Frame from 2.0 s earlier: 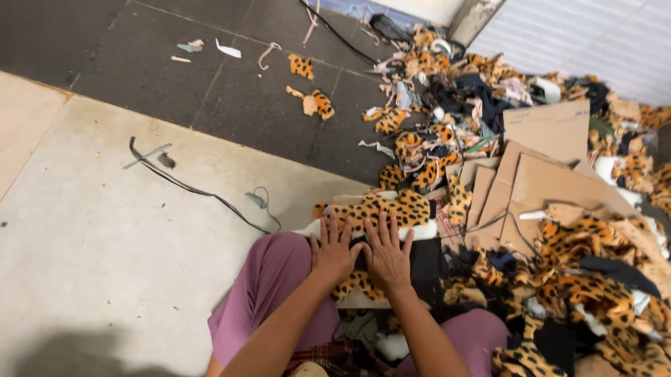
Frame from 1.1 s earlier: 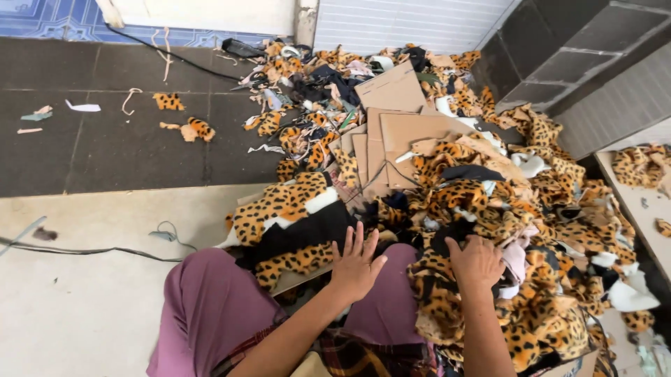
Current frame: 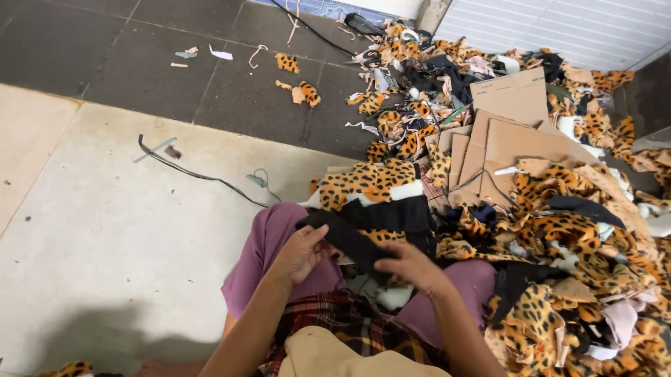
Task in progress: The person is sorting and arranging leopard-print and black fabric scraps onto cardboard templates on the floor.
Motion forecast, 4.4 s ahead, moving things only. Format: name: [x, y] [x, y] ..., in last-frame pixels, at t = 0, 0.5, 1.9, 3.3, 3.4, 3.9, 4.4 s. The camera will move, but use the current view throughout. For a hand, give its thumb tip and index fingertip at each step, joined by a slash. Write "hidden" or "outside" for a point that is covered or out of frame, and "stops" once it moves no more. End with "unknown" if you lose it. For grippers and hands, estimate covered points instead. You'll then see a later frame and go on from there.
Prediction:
long black fabric strip: [347, 240] [352, 211] [357, 215] stops
wide black fabric scrap: [516, 285] [516, 285] [516, 285] [487, 270] [462, 272] [384, 265] [402, 216]
left hand: [332, 224]/[318, 236] [346, 228]/[341, 213] [350, 250]/[353, 213] [440, 268]/[438, 268] [437, 270]/[437, 269] [388, 257]/[404, 245] [375, 236]/[387, 214]
right hand: [374, 270]/[373, 252] [371, 210]/[377, 185] [356, 220]/[358, 199] [447, 285]/[450, 288] [419, 296]/[422, 296] [432, 258]/[399, 265] [427, 218]/[449, 203]

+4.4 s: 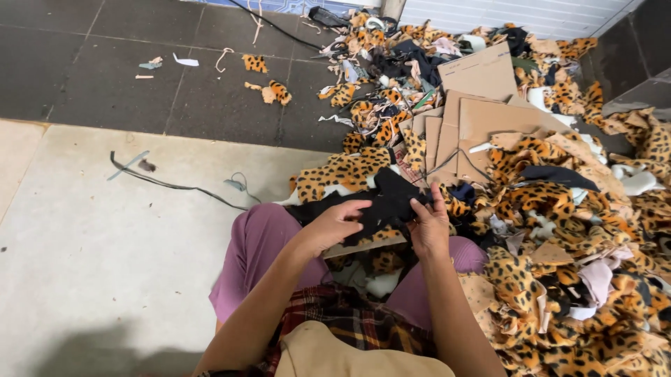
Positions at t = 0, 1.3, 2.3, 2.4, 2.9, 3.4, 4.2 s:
small leopard-print scrap: hidden hidden [404, 247] [384, 254] [334, 231] [338, 228] [344, 224]
left hand: [360, 226]/[370, 203] [349, 231]/[339, 209] [384, 243]/[393, 240] [371, 244]/[376, 239] [314, 226]/[306, 210] [340, 234]/[336, 206] [407, 251]/[422, 215]
right hand: [412, 203]/[432, 186] [342, 219]/[343, 196] [415, 227]/[407, 216] [388, 239]/[389, 213] [340, 225]/[333, 198] [334, 218]/[337, 194] [427, 227]/[426, 203]

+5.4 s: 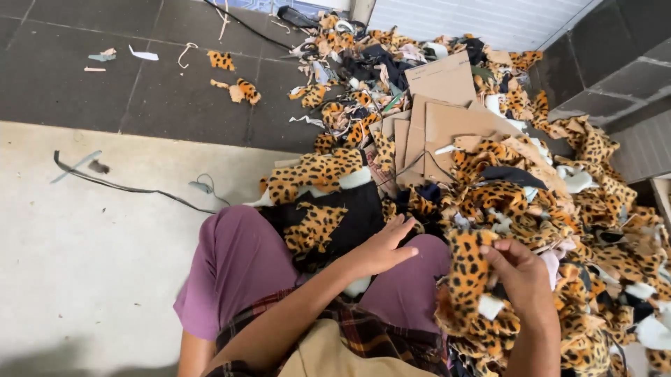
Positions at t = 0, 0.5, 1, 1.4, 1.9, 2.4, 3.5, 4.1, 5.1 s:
large leopard-print scrap: [468, 272] [383, 282] [379, 279] [301, 238] [317, 232] [324, 195] [310, 190] stops
pale pink fabric strip: [551, 263] [551, 263] [551, 263] [551, 263] [551, 263] [551, 263] [551, 263] [545, 265] [437, 256]
left hand: [417, 249]/[414, 219] [366, 253]/[372, 253] [357, 265]/[364, 253] [296, 220]/[305, 203] [292, 207]/[285, 193] [297, 201]/[279, 188] [341, 224]/[332, 204] [479, 278]/[475, 247] [414, 243]/[423, 246]
right hand: [485, 250]/[488, 254] [380, 268]/[383, 267] [361, 260]/[360, 254] [352, 286]/[354, 280] [341, 232]/[296, 260] [355, 176]/[366, 159] [344, 220]/[351, 193] [530, 279]/[542, 272] [426, 274]/[380, 267]

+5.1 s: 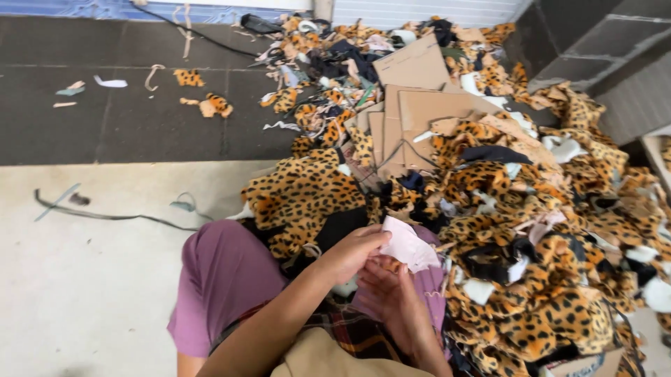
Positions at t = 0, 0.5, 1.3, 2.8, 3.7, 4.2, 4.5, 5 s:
pale pink fabric strip: [408, 246] [329, 201] [318, 206] [325, 206] stops
navy and leopard-print scrap bunch: [408, 249] [408, 249] [408, 249] [345, 199] [307, 181] [307, 192] [310, 182] [310, 182]
left hand: [391, 235]/[402, 237] [299, 210]/[297, 206] [301, 232]/[291, 212] [349, 223]/[342, 195] [299, 217]/[289, 196] [300, 227]/[290, 205] [293, 229]/[285, 203] [290, 213]/[275, 192]
right hand: [405, 265]/[363, 263] [352, 188]/[356, 190] [291, 231]/[291, 210] [353, 192]/[345, 185] [290, 210]/[293, 187] [287, 220]/[295, 192] [373, 230]/[378, 228] [304, 203]/[309, 176]

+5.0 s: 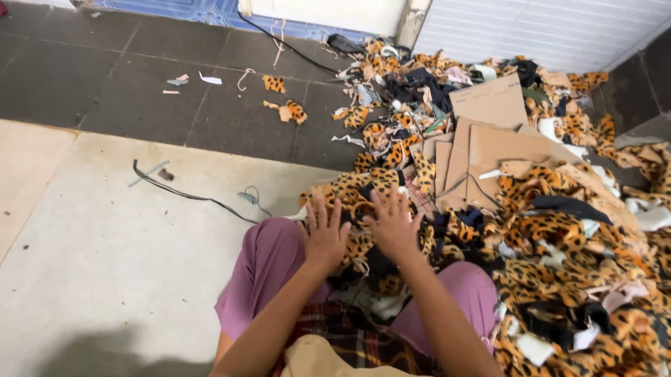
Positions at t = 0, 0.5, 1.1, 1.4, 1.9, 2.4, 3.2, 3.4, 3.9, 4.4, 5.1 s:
tan-backed leopard-print scrap: hidden [428, 251] [432, 251] [440, 243] [376, 219] [354, 228] [365, 228] [365, 228] [365, 228] [365, 228] hidden
frayed leopard-print scrap: hidden hidden hidden hidden hidden hidden hidden hidden [570, 375] [439, 253] [354, 218]
left hand: [347, 222]/[337, 200] [359, 241]/[350, 220] [362, 245]/[354, 222] [351, 241]/[339, 219] [322, 216]/[311, 201] [352, 237]/[345, 216] [433, 266]/[433, 236] [546, 361]/[555, 325] [548, 373]/[562, 334] [430, 244]/[427, 240] [358, 228]/[349, 208]
right hand: [364, 216]/[372, 191] [352, 232]/[357, 210] [418, 270]/[427, 251] [444, 248]/[445, 241] [397, 213]/[398, 210] [350, 227]/[355, 207] [431, 255]/[447, 227] [534, 345]/[577, 329] outside [456, 259]/[452, 250] [350, 225]/[359, 203]

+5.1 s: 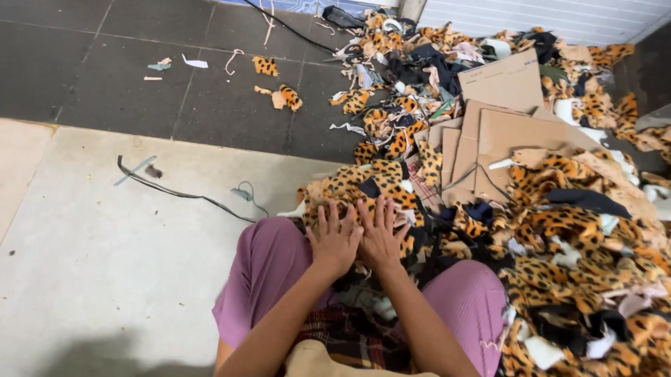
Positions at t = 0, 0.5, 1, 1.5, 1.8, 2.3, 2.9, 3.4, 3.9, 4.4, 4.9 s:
orange leopard-print scrap: hidden hidden hidden outside [572, 357] [397, 262] [364, 232] [362, 225] stops
narrow leopard-print scrap: hidden hidden hidden hidden hidden hidden hidden hidden hidden outside [429, 303]
left hand: [360, 228]/[351, 205] [358, 239]/[348, 218] [573, 367]/[582, 330] outside/[606, 359] [564, 336]/[565, 323] [373, 278]/[373, 234] [364, 261]/[359, 227] [359, 265]/[355, 234] [498, 374]/[541, 353] outside [427, 307]/[428, 305]
right hand: [352, 225]/[361, 200] [349, 234]/[352, 209] [548, 348]/[603, 332] outside [564, 358]/[602, 323] [400, 274]/[389, 229] [359, 232]/[362, 208] [356, 234]/[359, 212] [533, 358]/[565, 338] outside [427, 326]/[430, 326]

